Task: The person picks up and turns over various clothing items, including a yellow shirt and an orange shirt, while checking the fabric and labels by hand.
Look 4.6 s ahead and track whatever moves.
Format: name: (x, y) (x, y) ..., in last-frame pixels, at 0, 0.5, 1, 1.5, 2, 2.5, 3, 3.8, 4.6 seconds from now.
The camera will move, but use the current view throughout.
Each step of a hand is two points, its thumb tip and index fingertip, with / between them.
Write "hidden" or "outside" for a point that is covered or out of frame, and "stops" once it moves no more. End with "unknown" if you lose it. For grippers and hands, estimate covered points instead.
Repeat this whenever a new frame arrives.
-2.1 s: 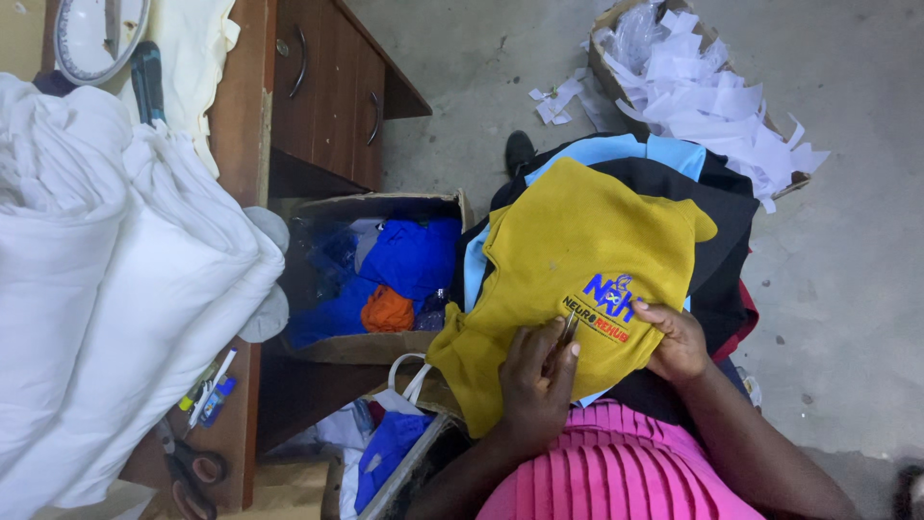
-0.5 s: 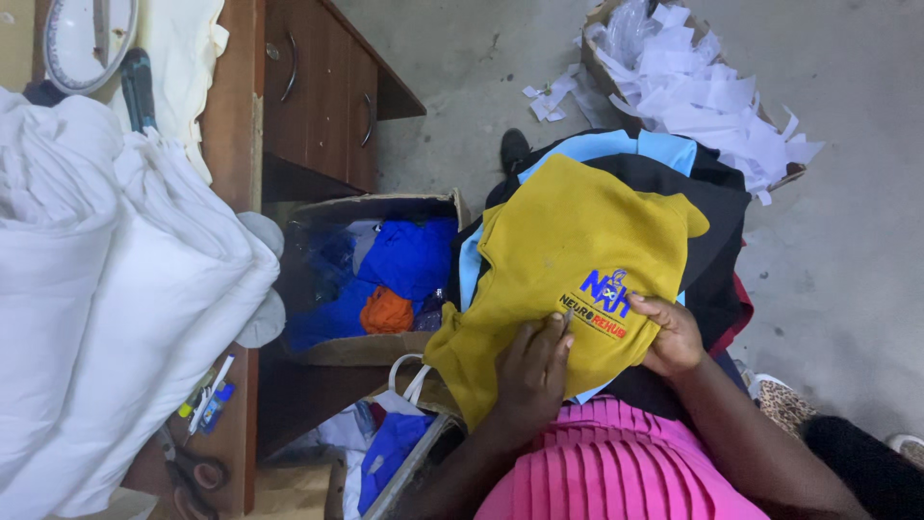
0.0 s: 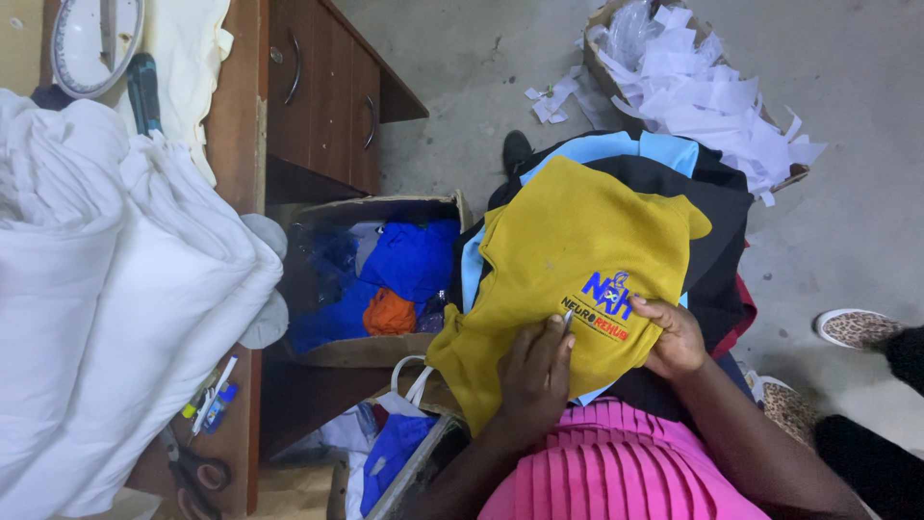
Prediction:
yellow embroidered shirt: (569, 280) (567, 305) (427, 353) (449, 344) (505, 309) (509, 309) (513, 322) (519, 296) (521, 291)
small metal thread snips: (563, 329) hidden hidden hidden (449, 379) (460, 382) (392, 387) (508, 363) (527, 376)
left hand: (568, 337)/(559, 318) (486, 373)/(474, 345) outside/(383, 472) (399, 450)/(385, 411) (458, 378)/(432, 358) (479, 394)/(459, 362) (417, 365)/(387, 330) (521, 379)/(502, 339) (535, 385)/(522, 354)
right hand: (631, 301)/(602, 285) (559, 398)/(533, 368) (461, 447)/(427, 414) (481, 439)/(434, 406) (538, 360)/(519, 331) (547, 345)/(522, 317) (556, 359)/(524, 320) (561, 323)/(546, 291) (557, 315)/(557, 275)

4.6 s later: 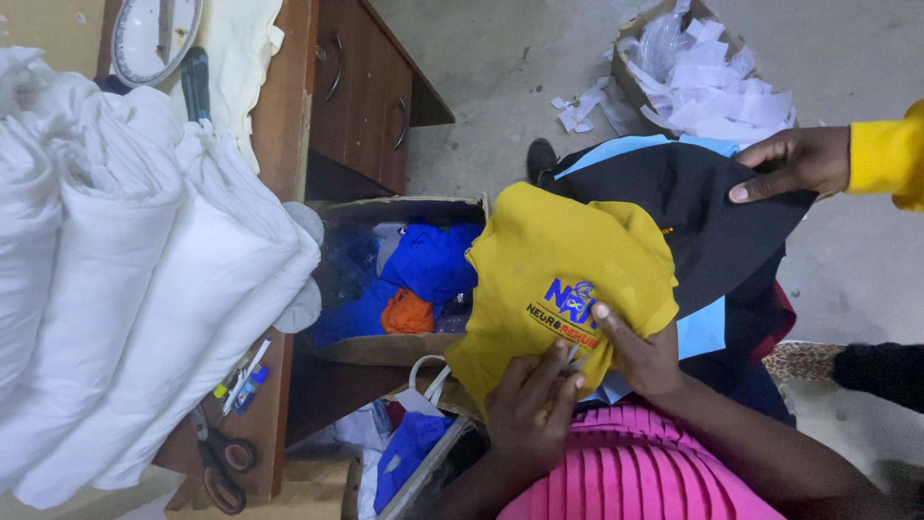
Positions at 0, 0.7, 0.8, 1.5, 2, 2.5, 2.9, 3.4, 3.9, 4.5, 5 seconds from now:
yellow embroidered shirt: (563, 282) (562, 280) (561, 281) (564, 280) (565, 278) (580, 275) (583, 274) (581, 278) (583, 280) (585, 291) (597, 288)
small metal thread snips: (567, 365) (570, 360) (570, 360) (575, 356) (570, 353) (585, 362) (586, 355) (589, 350) (591, 349) (607, 432) hidden
left hand: (575, 375)/(563, 343) (575, 371)/(563, 341) (574, 370)/(563, 340) (578, 368)/(570, 342) (574, 366)/(564, 340) (586, 372)/(579, 348) (589, 368)/(581, 340) (589, 362)/(590, 339) (593, 362)/(588, 341) (639, 436)/(668, 430) (540, 302)/(539, 264)
right hand: (598, 307)/(599, 269) (589, 307)/(601, 276) (588, 306)/(601, 274) (589, 302)/(596, 270) (590, 299)/(598, 269) (597, 301)/(603, 274) (597, 297)/(608, 273) (598, 295)/(605, 272) (608, 293)/(611, 265) (647, 303)/(627, 272) (671, 304)/(654, 265)

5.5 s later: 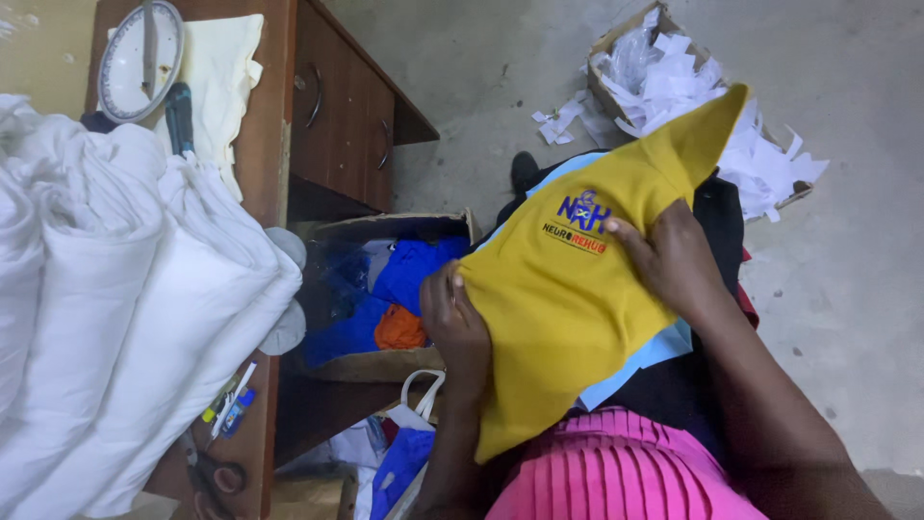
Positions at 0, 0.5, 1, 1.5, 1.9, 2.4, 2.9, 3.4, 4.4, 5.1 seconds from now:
yellow embroidered shirt: (577, 282) (595, 282) (610, 298) (607, 302) (576, 307) (604, 305) (598, 305) (592, 302) (588, 304) (580, 299)
left hand: (456, 287)/(463, 273) (495, 313)/(502, 289) (612, 402)/(637, 390) (517, 293)/(528, 274) (430, 353)/(438, 349) (564, 222)/(564, 200) (562, 277)/(557, 263) (566, 262)/(566, 256) (567, 335)/(562, 295) (567, 344)/(560, 316)
right hand: (615, 220)/(620, 189) (629, 382)/(645, 398) (649, 281)/(664, 255) (674, 271)/(659, 278) (602, 306)/(600, 284) (605, 336)/(599, 314) (612, 325)/(611, 306) (598, 342)/(590, 319) (622, 318)/(595, 316) (625, 323)/(598, 319)

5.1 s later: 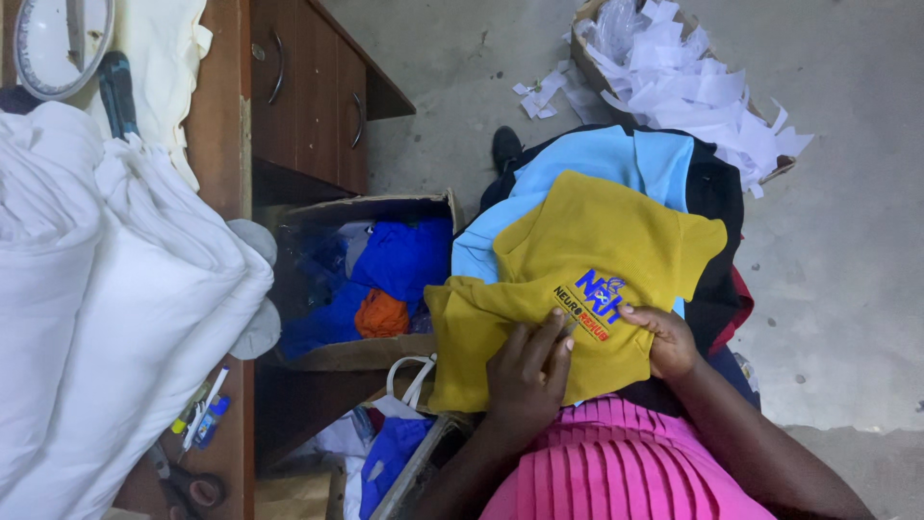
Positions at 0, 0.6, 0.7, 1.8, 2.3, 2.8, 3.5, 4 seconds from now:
right hand: (621, 311)/(592, 306) (619, 309)/(598, 302) (621, 311)/(610, 304) (617, 309)/(604, 302) (622, 314)/(616, 307) (619, 312)/(610, 305) (625, 333)/(622, 318) (622, 314)/(601, 296)

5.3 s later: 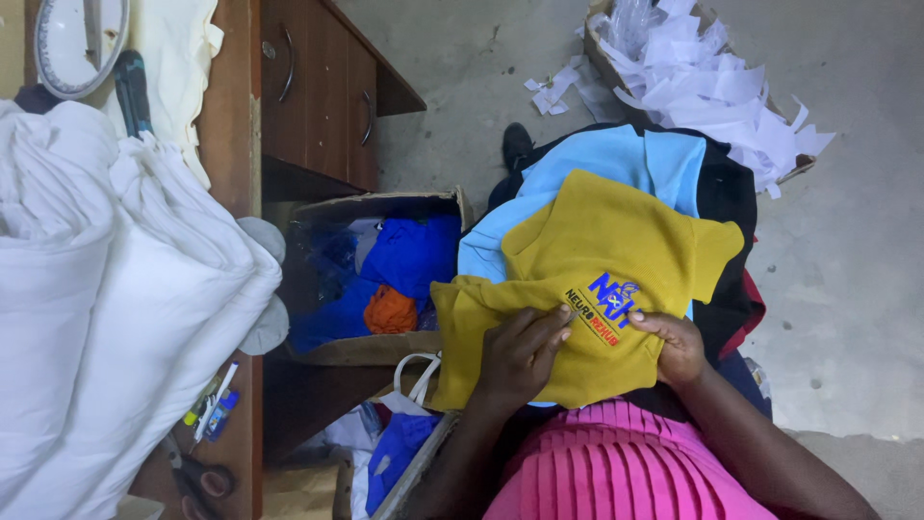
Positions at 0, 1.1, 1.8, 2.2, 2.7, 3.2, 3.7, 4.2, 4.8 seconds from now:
yellow embroidered shirt: (586, 286) (570, 259) (573, 300) (580, 255) stops
small metal thread snips: (563, 325) (504, 334) (468, 297) (483, 301) (492, 306) (507, 327) (607, 369) stops
left hand: (571, 329)/(575, 312) (543, 333)/(521, 305) (482, 290)/(505, 268) (503, 285)/(487, 273) (514, 287)/(472, 261) (535, 321)/(490, 285) (609, 369)/(608, 347) (605, 365)/(615, 355) (603, 366)/(604, 352)
right hand: (639, 317)/(606, 309) (622, 178)/(602, 180) (597, 362)/(578, 363) (645, 265)/(642, 258) (709, 302)/(712, 310) (641, 340)/(638, 315) (658, 330)/(643, 297) (655, 331)/(638, 303) (654, 336)/(647, 304)

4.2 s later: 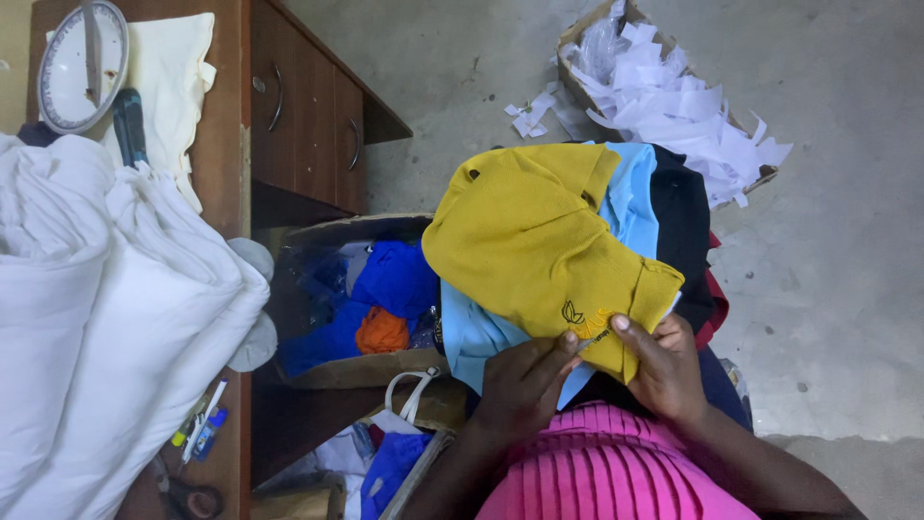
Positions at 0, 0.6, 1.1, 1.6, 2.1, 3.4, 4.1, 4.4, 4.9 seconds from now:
left hand: (573, 354)/(575, 338) (567, 351)/(565, 336) (572, 354)/(567, 334) (574, 348)/(570, 332) (569, 338)/(574, 336) (571, 344)/(582, 335) (575, 351)/(581, 329) (581, 351)/(589, 330) (578, 345)/(589, 325)
right hand: (617, 319)/(602, 295) (617, 325)/(610, 296) (619, 326)/(612, 296) (619, 328)/(611, 303) (613, 326)/(612, 290) (598, 320)/(602, 324) (628, 317)/(612, 315) (628, 315)/(604, 314) (623, 311)/(598, 307)

